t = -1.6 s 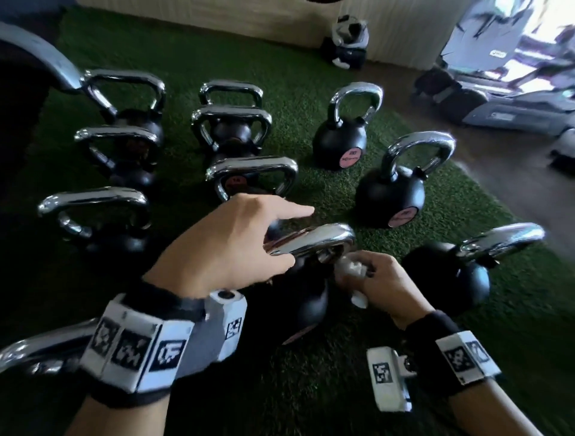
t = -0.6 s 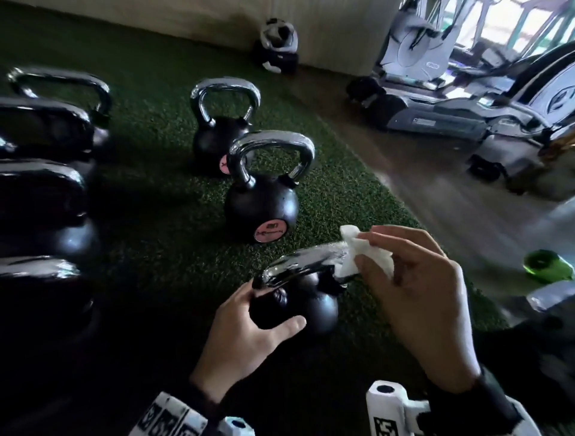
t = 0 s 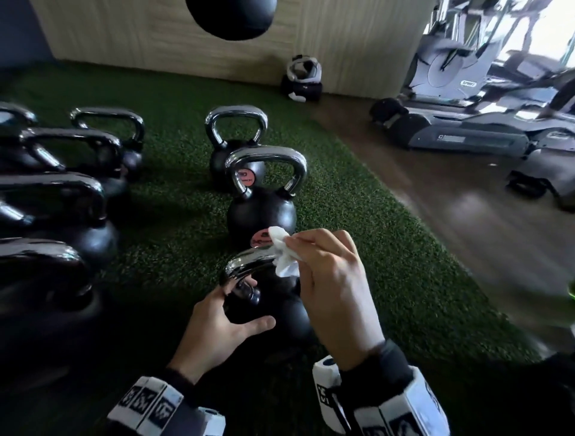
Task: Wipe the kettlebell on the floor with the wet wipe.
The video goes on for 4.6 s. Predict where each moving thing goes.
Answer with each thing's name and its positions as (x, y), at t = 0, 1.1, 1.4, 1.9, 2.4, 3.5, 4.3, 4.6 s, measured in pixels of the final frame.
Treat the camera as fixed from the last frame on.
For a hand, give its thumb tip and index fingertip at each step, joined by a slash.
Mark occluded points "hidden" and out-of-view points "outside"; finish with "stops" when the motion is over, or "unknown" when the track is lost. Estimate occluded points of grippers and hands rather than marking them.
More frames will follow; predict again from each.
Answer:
white wet wipe: (283, 252) (331, 283) (318, 308) (283, 340) (302, 248) (225, 295) (243, 274) (257, 254)
black kettlebell with chrome handle: (268, 301) (276, 299) (277, 300) (277, 300) (286, 303) (276, 298) (277, 290) (271, 284)
left hand: (273, 327)/(258, 289) (272, 323)/(251, 288) (239, 317)/(235, 307) (273, 325)/(288, 315) (306, 241)/(304, 223) (215, 285)/(216, 271) (246, 255)/(237, 251) (259, 236)/(262, 233)
right hand: (308, 255)/(286, 236) (337, 276)/(326, 280) (325, 311)/(324, 305) (284, 349)/(296, 319) (294, 280)/(304, 278) (296, 284)/(304, 280) (290, 309)/(304, 302) (295, 309)/(290, 292)

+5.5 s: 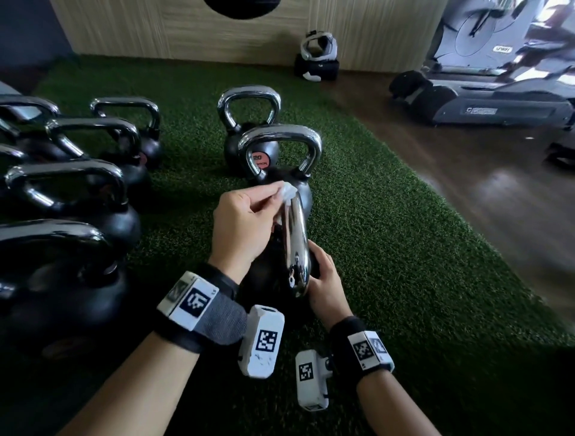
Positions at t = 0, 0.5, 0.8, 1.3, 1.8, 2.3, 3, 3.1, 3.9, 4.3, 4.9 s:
white wet wipe: (287, 191) (286, 227) (283, 288) (277, 301) (289, 241) (330, 213) (307, 224) (306, 221) (309, 197) (297, 208) (287, 278)
black kettlebell with chrome handle: (287, 265) (289, 264) (285, 263) (288, 265) (290, 274) (290, 274) (289, 251) (289, 250) (288, 254) (287, 257) (283, 252)
left hand: (278, 192)/(279, 182) (283, 242)/(281, 224) (282, 297)/(281, 274) (279, 295)/(279, 276) (278, 240)/(279, 235) (271, 285)/(262, 230) (295, 293)/(291, 234) (295, 295)/(289, 234) (294, 297)/(285, 235) (294, 295)/(278, 239) (285, 303)/(276, 250)
right hand: (292, 267)/(299, 240) (289, 267)/(298, 241) (291, 269)/(300, 240) (297, 258)/(299, 243) (290, 254)/(296, 212) (326, 227)/(332, 218) (304, 227)/(310, 234) (302, 225)/(308, 232) (315, 201)/(306, 205) (307, 208)/(300, 192) (285, 279)/(287, 269)

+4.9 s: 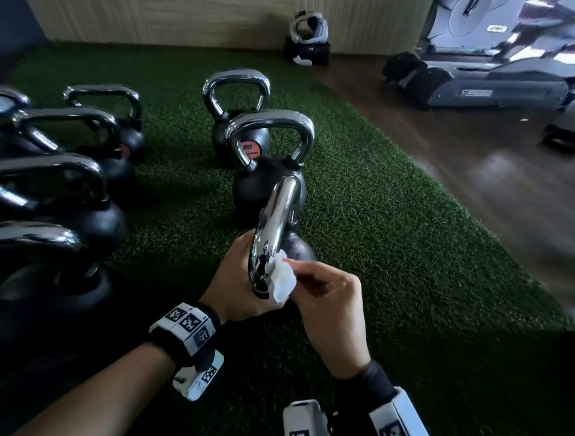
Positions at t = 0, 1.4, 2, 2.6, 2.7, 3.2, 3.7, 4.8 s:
white wet wipe: (281, 276) (290, 241) (296, 207) (301, 209) (302, 209) (306, 211) (334, 218) (370, 208)
black kettlebell with chrome handle: (277, 248) (280, 253) (282, 250) (282, 251) (284, 251) (284, 249) (287, 253) (284, 262)
left hand: (280, 301)/(270, 244) (293, 294)/(275, 235) (294, 295)/(274, 235) (295, 291)/(266, 229) (294, 296)/(263, 224) (283, 263)/(277, 204) (272, 259)/(285, 195) (214, 228)/(274, 203)
right hand: (279, 277)/(281, 266) (276, 247)/(285, 234) (292, 209)/(294, 204) (285, 212)/(294, 221) (287, 221)/(294, 222) (292, 227)/(290, 218) (294, 234)/(309, 210) (361, 207)/(352, 190)

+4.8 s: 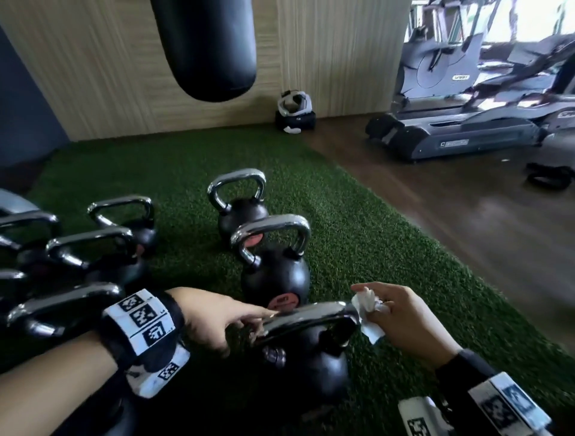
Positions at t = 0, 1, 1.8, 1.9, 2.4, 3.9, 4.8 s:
white wet wipe: (368, 312) (296, 204) (287, 221) (298, 219) (310, 236) (280, 211) (257, 223)
black kettlebell with chrome handle: (274, 266) (276, 265) (273, 264) (274, 265) (275, 265) (284, 247) (277, 264)
left hand: (227, 352)/(279, 314) (266, 277)/(258, 265) (270, 273)/(256, 249) (271, 273)/(257, 250) (270, 274)/(259, 255) (276, 206)/(280, 201) (249, 228)/(251, 216)
right hand: (359, 310)/(349, 295) (296, 210)/(287, 193) (291, 220)/(282, 213) (299, 215)/(292, 210) (312, 229)/(308, 226) (281, 223)/(282, 206) (290, 260)/(289, 249)

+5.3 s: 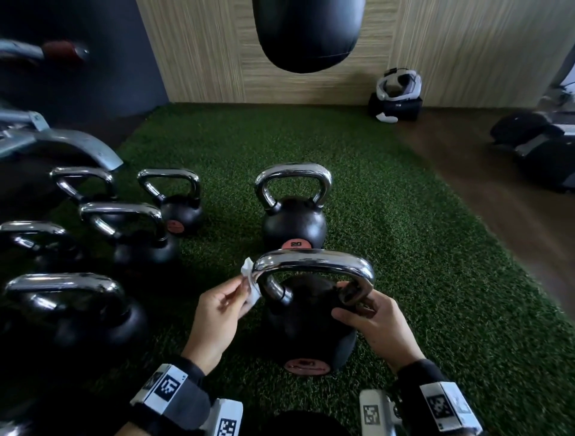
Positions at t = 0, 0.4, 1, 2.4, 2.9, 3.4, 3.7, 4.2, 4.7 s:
white wet wipe: (250, 280) (257, 292) (286, 249) (290, 248) (291, 313) (282, 287) (293, 246) (327, 248) (333, 261)
black kettlebell with chrome handle: (310, 312) (309, 311) (304, 294) (302, 296) (302, 293) (302, 297) (302, 297) (302, 297) (309, 295)
left hand: (247, 281)/(260, 279) (269, 300)/(272, 303) (290, 255)/(286, 257) (286, 257)/(287, 246) (289, 316)/(289, 308) (281, 293)/(281, 283) (286, 253)/(278, 242) (275, 277)/(278, 235) (329, 333)/(299, 269)
right hand: (332, 313)/(337, 292) (335, 317)/(339, 300) (326, 327)/(320, 316) (321, 308)/(325, 275) (321, 308)/(326, 274) (335, 274)/(333, 260) (301, 284)/(298, 250) (331, 259)/(335, 247) (335, 272)/(343, 249)

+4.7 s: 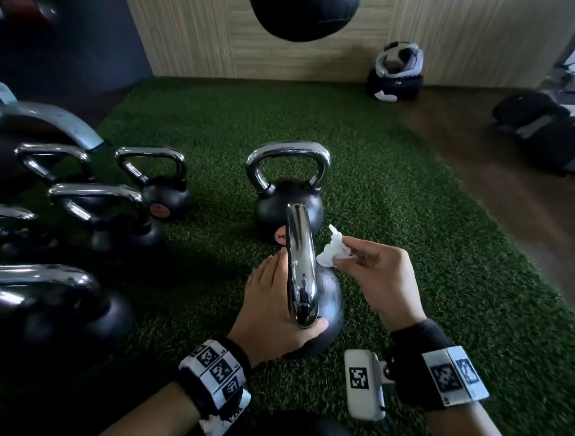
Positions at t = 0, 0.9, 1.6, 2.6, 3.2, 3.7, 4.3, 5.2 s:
white wet wipe: (332, 249) (321, 227) (300, 242) (300, 298) (296, 296) (303, 256) (317, 216) (339, 224)
black kettlebell with chrome handle: (305, 286) hidden (299, 287) (295, 290) (296, 287) stops
right hand: (335, 260)/(344, 235) (318, 231)/(322, 212) (310, 254)/(304, 236) (300, 308)/(296, 289) (294, 300)/(287, 291) (286, 277)/(299, 257) (304, 229)/(318, 224) (333, 219)/(341, 210)

